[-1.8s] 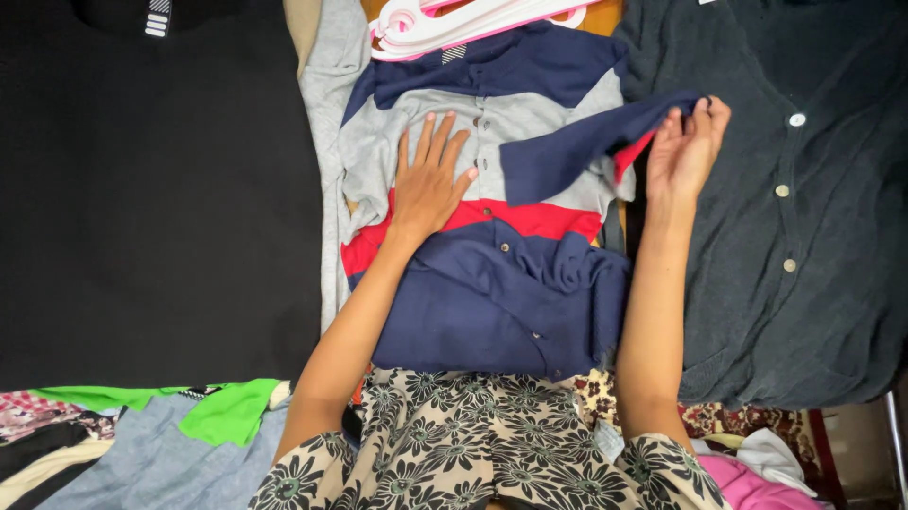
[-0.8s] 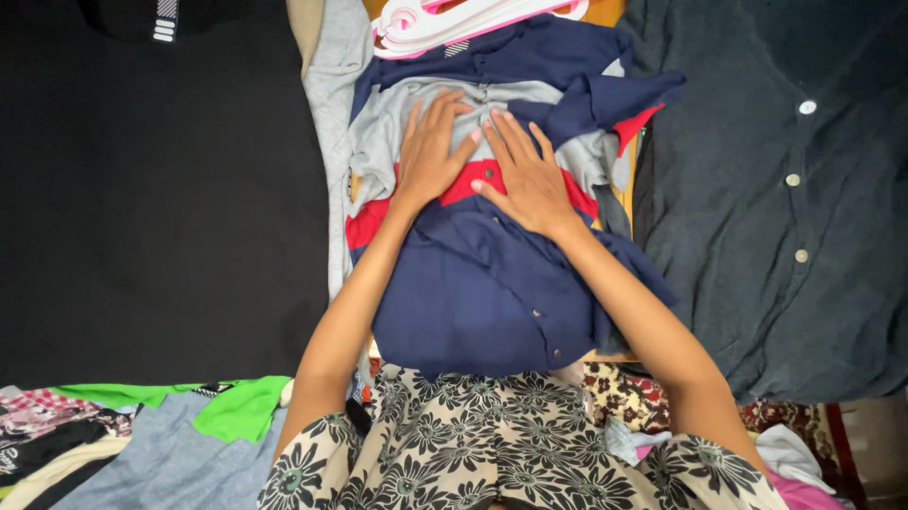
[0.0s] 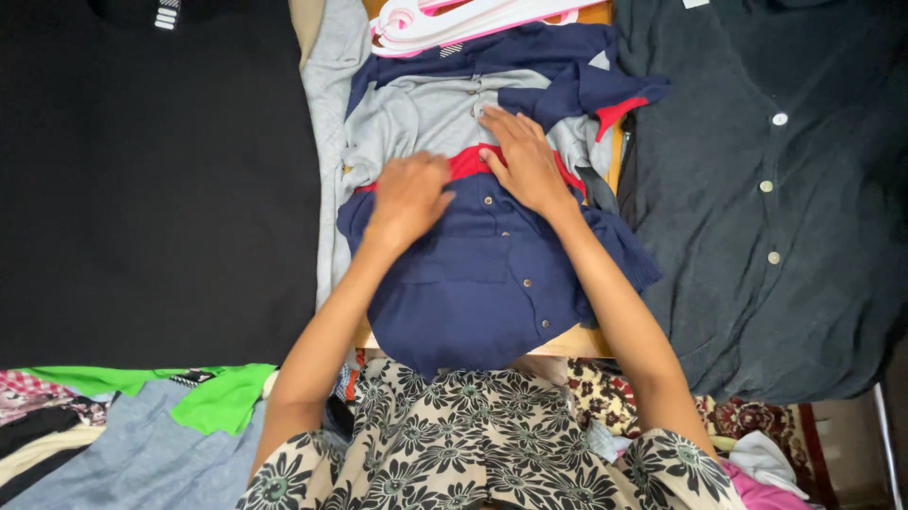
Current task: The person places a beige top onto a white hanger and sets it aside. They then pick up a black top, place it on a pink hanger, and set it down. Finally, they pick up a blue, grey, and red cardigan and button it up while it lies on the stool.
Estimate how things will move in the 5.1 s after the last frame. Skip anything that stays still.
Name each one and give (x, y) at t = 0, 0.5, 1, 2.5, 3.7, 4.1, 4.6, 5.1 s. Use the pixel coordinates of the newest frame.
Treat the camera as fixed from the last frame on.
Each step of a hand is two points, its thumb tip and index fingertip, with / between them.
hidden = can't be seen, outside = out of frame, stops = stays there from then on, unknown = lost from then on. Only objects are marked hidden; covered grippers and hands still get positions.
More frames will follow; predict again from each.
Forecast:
left hand: (449, 200)/(442, 174) (483, 165)/(474, 152) (482, 164)/(477, 162) (474, 152)/(477, 149) (456, 197)/(439, 205) (479, 180)/(465, 191) (482, 180)/(473, 182) (481, 183)/(471, 186)
right hand: (480, 154)/(478, 119) (492, 167)/(488, 150) (492, 162)/(495, 162) (483, 193)/(497, 176) (496, 213)/(501, 192) (488, 196)/(499, 185) (483, 189)/(489, 181) (482, 189)/(490, 185)

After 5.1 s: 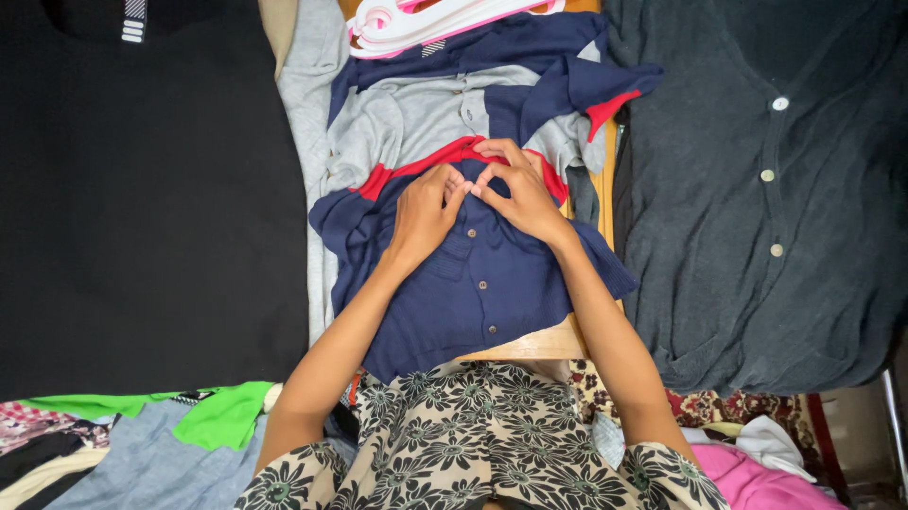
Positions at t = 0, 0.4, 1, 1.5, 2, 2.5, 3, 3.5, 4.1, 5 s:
left hand: (470, 187)/(459, 191) (475, 195)/(465, 197) (477, 189)/(469, 190) (451, 166)/(452, 171) (443, 160)/(443, 164) (470, 199)/(446, 216) (472, 214)/(462, 212) (471, 214)/(459, 214) (465, 219)/(484, 199) (476, 212)/(472, 208)
right hand: (471, 194)/(479, 189) (473, 195)/(477, 190) (470, 192)/(476, 189) (484, 186)/(482, 183) (484, 226)/(487, 214) (480, 216)/(485, 200) (478, 217)/(484, 205) (479, 217)/(490, 211) (483, 214)/(492, 209) (486, 213)/(492, 209)

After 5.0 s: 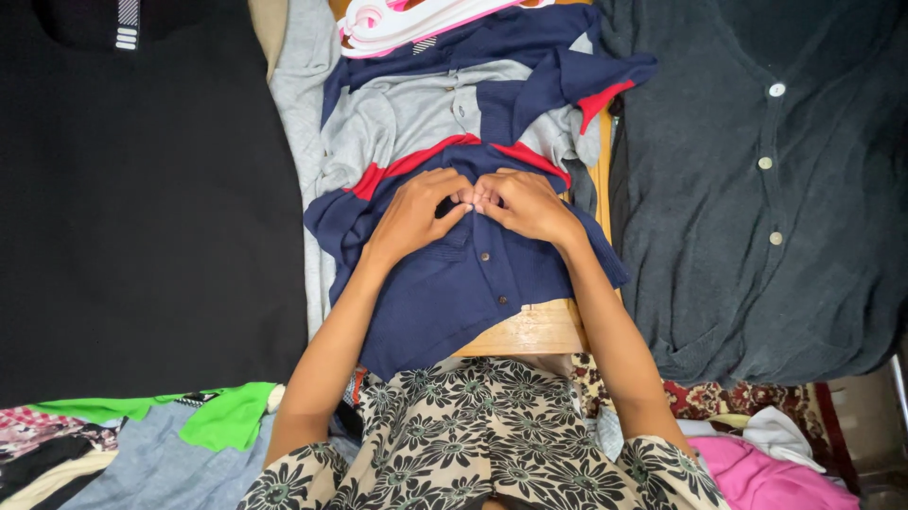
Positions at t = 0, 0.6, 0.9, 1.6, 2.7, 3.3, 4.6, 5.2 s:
left hand: (470, 209)/(466, 205) (443, 173)/(442, 167) (443, 167)/(442, 163) (457, 173)/(447, 161) (478, 185)/(475, 190) (481, 194)/(472, 190) (473, 190)/(465, 190) (471, 181)/(466, 182)
right hand: (480, 210)/(486, 206) (475, 243)/(484, 220) (481, 226)/(487, 220) (470, 200)/(481, 203) (481, 182)/(485, 189) (482, 179)/(490, 190) (473, 204)/(486, 199) (477, 193)/(480, 188)

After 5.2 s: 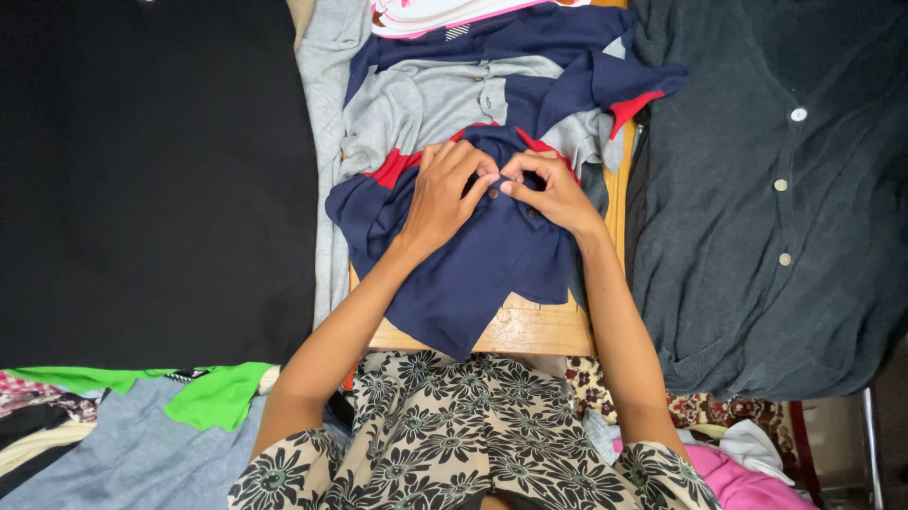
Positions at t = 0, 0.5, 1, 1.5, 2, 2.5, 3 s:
left hand: (498, 175)/(493, 177) (520, 202)/(528, 194) (498, 179)/(510, 173) (495, 177)/(491, 176) (496, 175)/(498, 171) (496, 172)/(486, 173) (496, 172)/(498, 171)
right hand: (499, 188)/(502, 184) (515, 165)/(512, 144) (515, 165)/(513, 158) (500, 182)/(500, 173) stops

